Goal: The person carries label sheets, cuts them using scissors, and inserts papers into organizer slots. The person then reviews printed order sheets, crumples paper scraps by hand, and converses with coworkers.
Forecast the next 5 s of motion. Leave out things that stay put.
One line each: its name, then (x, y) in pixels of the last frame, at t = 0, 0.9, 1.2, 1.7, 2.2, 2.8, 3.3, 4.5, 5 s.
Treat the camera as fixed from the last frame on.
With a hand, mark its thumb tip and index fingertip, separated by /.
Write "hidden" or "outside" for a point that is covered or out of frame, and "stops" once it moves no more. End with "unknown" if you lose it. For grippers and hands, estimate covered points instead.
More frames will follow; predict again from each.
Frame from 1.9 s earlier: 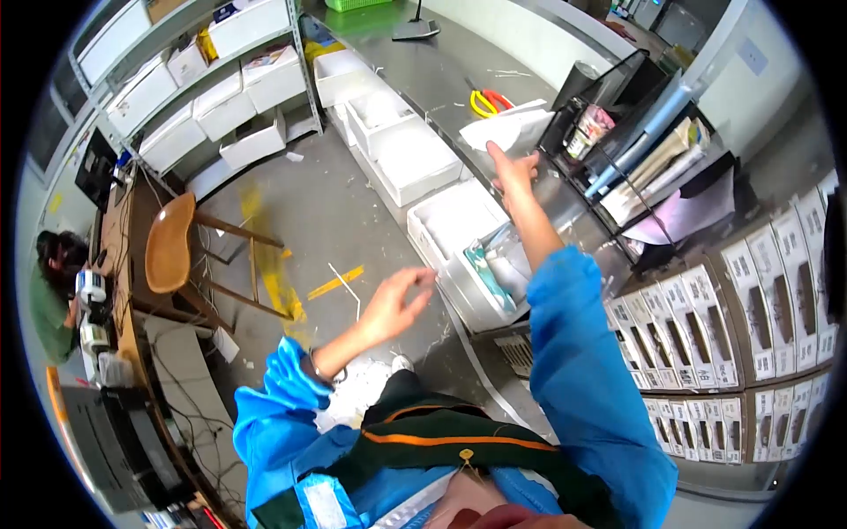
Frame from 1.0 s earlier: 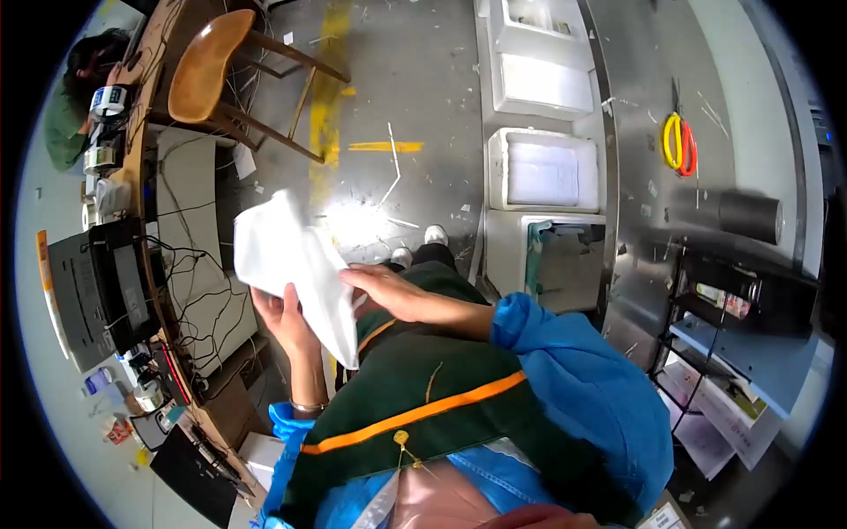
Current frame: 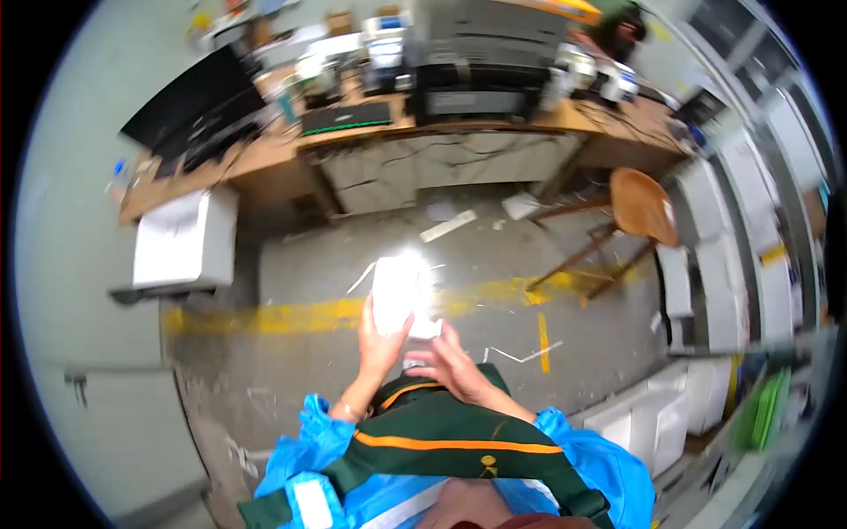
white scrap paper: (401, 296) (374, 177) (326, 154) (194, 212) (148, 243) (150, 254) (152, 251) (177, 257) (138, 245)
left hand: (418, 325)/(388, 292) (381, 173)/(363, 143) (332, 148)/(314, 129) (188, 202)/(183, 205) (151, 238)/(150, 242) (153, 247)/(153, 251) (154, 245)/(154, 249) (176, 252)/(177, 260) (140, 244)/(138, 249)
right hand: (439, 338)/(436, 320) (366, 165)/(356, 179) (319, 140)/(309, 160) (197, 203)/(195, 223) (187, 236)/(187, 227) (171, 233)/(175, 231) (187, 229)/(197, 221) (174, 236)/(179, 234) (183, 249)/(183, 249)

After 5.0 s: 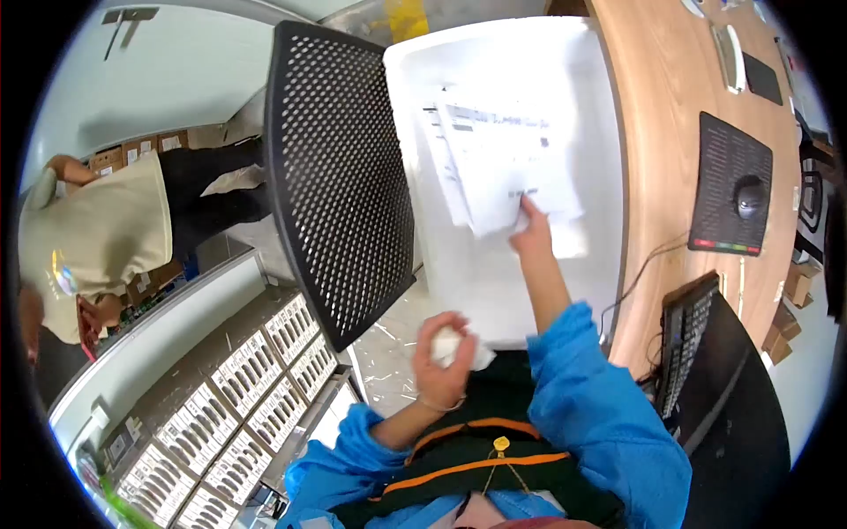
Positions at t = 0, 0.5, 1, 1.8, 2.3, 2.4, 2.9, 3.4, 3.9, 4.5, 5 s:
white scrap paper: (453, 348) (229, 426) (305, 504) outside outside outside outside outside outside outside (162, 520)
stack of printed order sheets: (503, 161) (434, 480) outside outside outside outside outside outside outside outside outside
left hand: (463, 335)/(449, 317) (204, 409)/(206, 404) (281, 517)/(330, 501) outside outside outside outside outside outside unknown
right hand: (515, 209)/(517, 194) (448, 518)/(499, 498) outside outside outside outside outside outside outside outside outside

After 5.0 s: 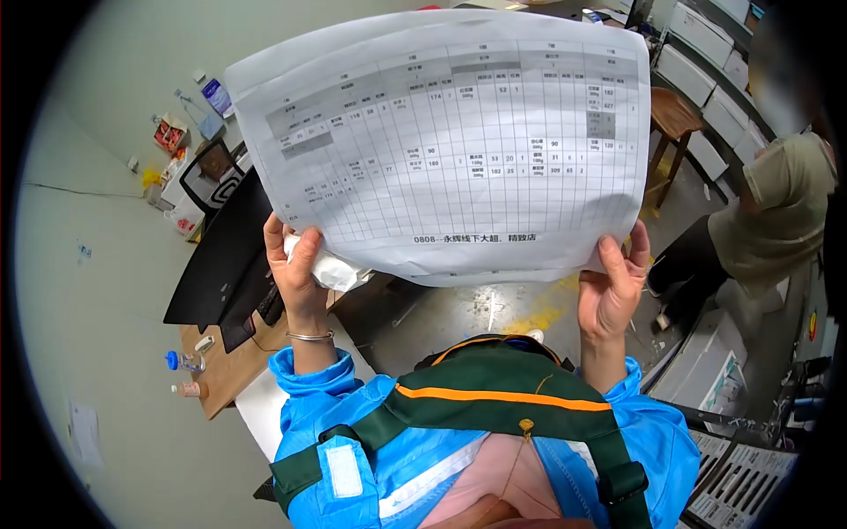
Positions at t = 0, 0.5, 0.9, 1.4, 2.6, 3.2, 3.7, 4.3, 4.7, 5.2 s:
white scrap paper: (332, 270) (281, 296) (236, 295) (162, 158) (573, 75) (554, 78) (494, 147) (533, 151) (554, 154) (577, 157)
stack of printed order sheets: (455, 148) (487, 384) (455, 317) (349, 132) (637, 74) (619, 94) (532, 167) (473, 225) (476, 233) (577, 154)
single white order sheet: hidden hidden hidden hidden hidden hidden (571, 188) (556, 259) (554, 270) (648, 186)
left hand: (313, 237)/(290, 207) (278, 325)/(289, 321) (279, 311)/(266, 299) (193, 163)/(180, 162) (581, 70)/(580, 74) (567, 80)/(569, 84) (504, 149)/(498, 155) (482, 215)/(476, 216) (482, 224)/(476, 221) (575, 155)/(574, 153)
right hand: (603, 248)/(631, 220) (635, 298)/(636, 251) (689, 315)/(664, 273) (714, 165)/(647, 126) (684, 98)/(687, 95) (664, 113)/(670, 118) (605, 229)/(606, 238) (549, 284)/(560, 294) (545, 294)/(547, 302) (652, 227)/(651, 242)

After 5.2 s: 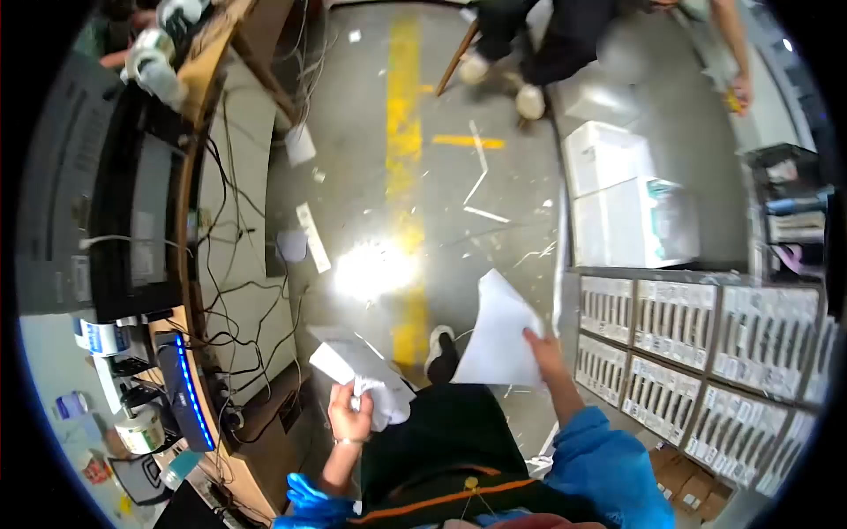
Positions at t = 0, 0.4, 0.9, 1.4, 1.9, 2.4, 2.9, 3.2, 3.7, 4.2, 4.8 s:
white scrap paper: (375, 403) hidden hidden hidden hidden outside hidden hidden hidden hidden (596, 42)
stack of printed order sheets: (357, 369) (440, 352) (335, 58) outside outside outside outside outside (639, 111) (634, 106) (647, 110)
single white order sheet: (503, 337) hidden (346, 232) hidden hidden hidden hidden hidden hidden hidden hidden
left hand: (365, 396)/(359, 384) (421, 395)/(426, 356) (292, 173)/(302, 144) (341, 5)/(340, 3) outside outside outside outside (563, 30)/(568, 58) (597, 47)/(599, 70) (626, 76)/(621, 86)

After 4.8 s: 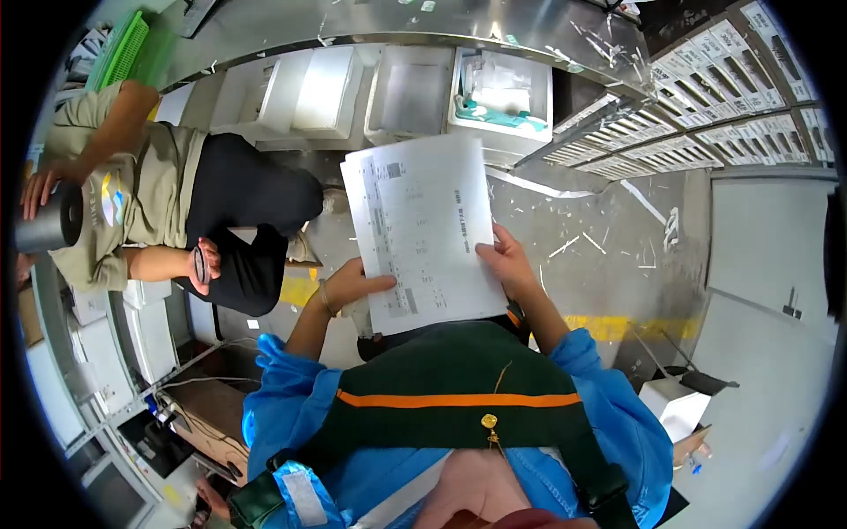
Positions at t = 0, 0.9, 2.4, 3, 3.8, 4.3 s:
white scrap paper: (355, 312) (445, 379) (279, 452) hidden hidden (150, 348)
stack of printed order sheets: (426, 234) (487, 241) (216, 427) (176, 383) (144, 363) (131, 229)
left hand: (395, 283)/(396, 263) (445, 373)/(438, 365) (259, 437)/(259, 431) (206, 399)/(210, 392) (174, 379)/(177, 373) (142, 339)/(146, 335)
right hand: (480, 253)/(480, 226) (510, 258)/(508, 243) (246, 398)/(241, 387) (199, 367)/(204, 356) (184, 356)/(186, 345) (147, 249)/(149, 243)

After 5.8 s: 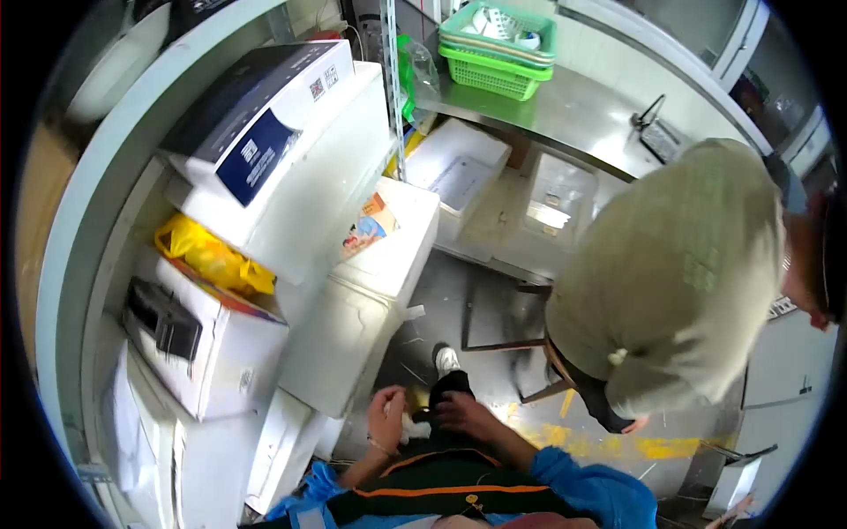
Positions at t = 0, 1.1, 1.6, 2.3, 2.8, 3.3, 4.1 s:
white scrap paper: (413, 427) outside (725, 504) (765, 452) (785, 397) (790, 377) (795, 364)
left hand: (403, 397)/(403, 392) (699, 527)/(717, 517) unknown
right hand: (458, 396)/(445, 395) outside (729, 502)/(729, 494) (761, 454)/(768, 449) (782, 398)/(788, 388) (789, 377)/(790, 366) (795, 371)/(796, 355)

